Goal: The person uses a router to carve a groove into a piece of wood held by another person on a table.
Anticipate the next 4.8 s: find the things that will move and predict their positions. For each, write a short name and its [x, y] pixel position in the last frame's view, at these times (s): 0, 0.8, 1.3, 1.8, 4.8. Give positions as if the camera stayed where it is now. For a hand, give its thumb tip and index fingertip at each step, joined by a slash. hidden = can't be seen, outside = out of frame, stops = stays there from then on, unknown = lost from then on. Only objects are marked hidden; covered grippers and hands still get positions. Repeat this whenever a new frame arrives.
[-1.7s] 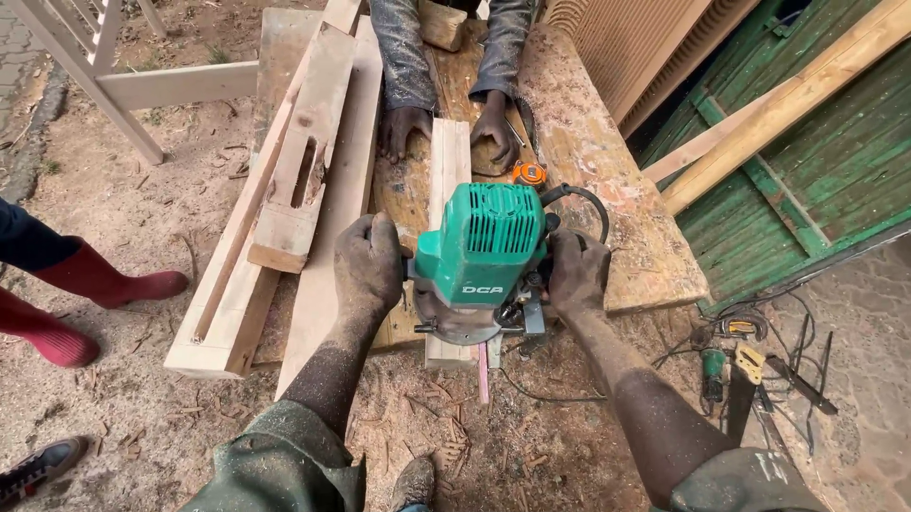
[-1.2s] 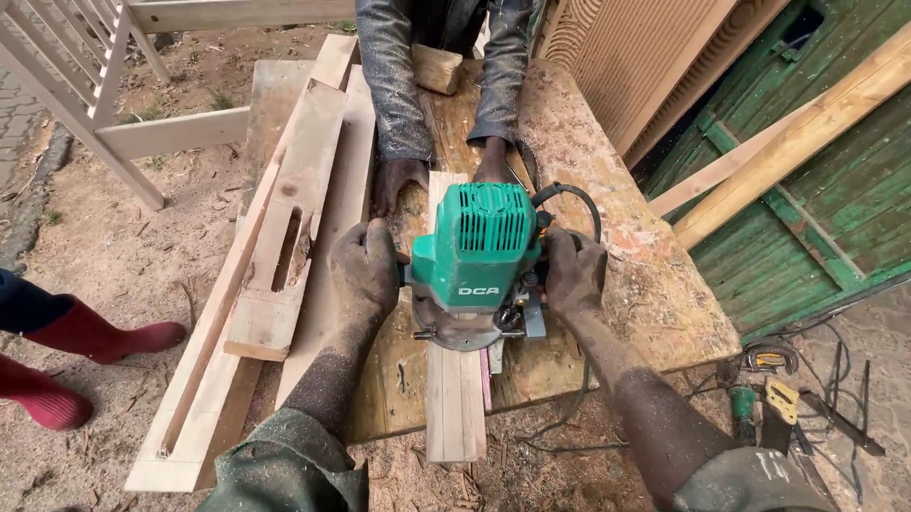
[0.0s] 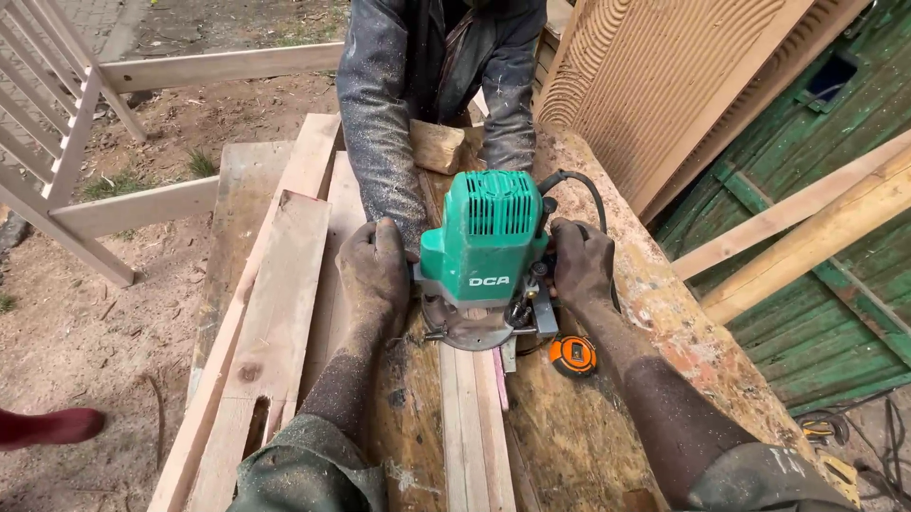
green DCA router: [484, 252] [493, 283] outside outside hidden
left hand: [386, 221]/[404, 249] [386, 245]/[405, 272] outside outside unknown
right hand: [556, 224]/[547, 244] [576, 249]/[563, 269] [665, 489]/outside outside unknown

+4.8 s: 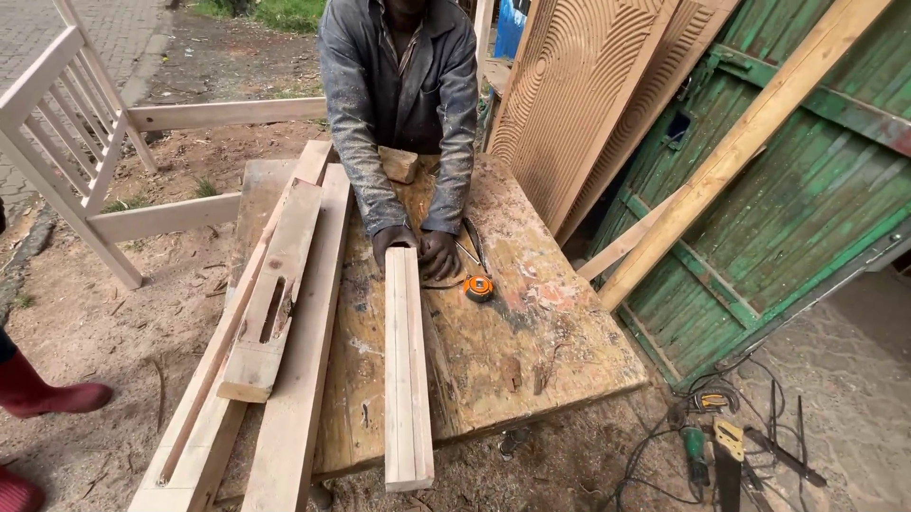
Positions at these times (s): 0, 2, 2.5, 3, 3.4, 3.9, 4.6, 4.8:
green DCA router: hidden [514, 453] [478, 410] [415, 403] [409, 387] [413, 410] [406, 422] [409, 424]

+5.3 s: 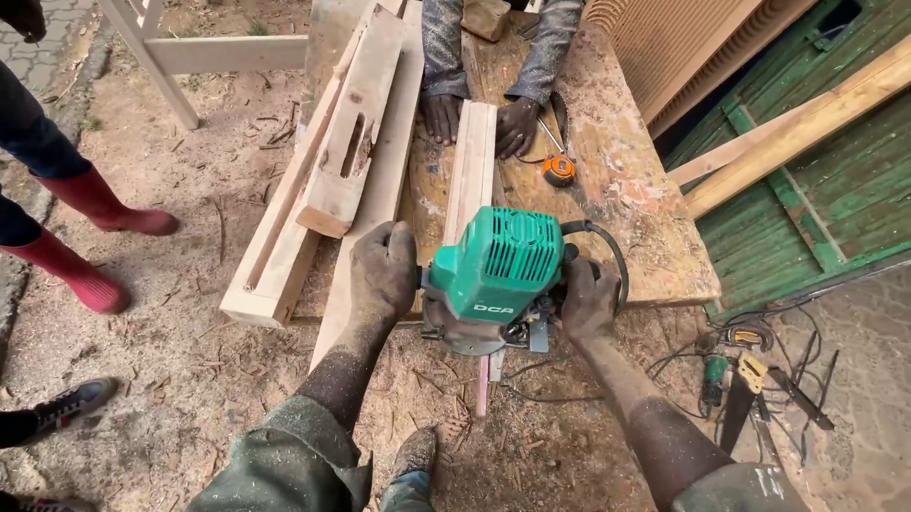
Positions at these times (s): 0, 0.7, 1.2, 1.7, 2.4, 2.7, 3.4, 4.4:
green DCA router: [498, 277] [496, 176] [501, 106] [504, 60] [507, 91] [500, 165] [485, 297] [503, 49]
left hand: [398, 226]/[406, 257] [417, 127]/[423, 155] [435, 61]/[435, 90] [444, 18]/[445, 44] [439, 52]/[444, 76] [421, 120]/[427, 142] [390, 242]/[386, 276] [442, 13]/[444, 39]
right hand: [575, 256]/[569, 281] [559, 153]/[557, 181] [556, 82]/[552, 109] [555, 43]/[550, 70] [565, 74]/[557, 96] [570, 148]/[564, 171] [569, 267]/[557, 272] [552, 34]/[546, 60]

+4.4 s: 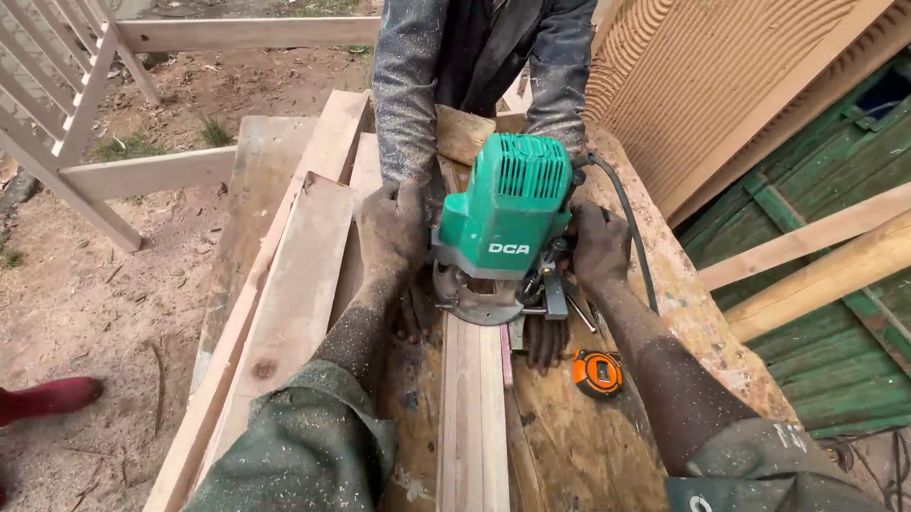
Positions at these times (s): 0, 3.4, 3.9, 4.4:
green DCA router: [505, 220] hidden hidden outside
short pale wooden board: [474, 391] [506, 408] [524, 390] [524, 390]
left hand: [408, 181]/[415, 206] [571, 481]/[470, 407] [586, 504]/[559, 480] outside

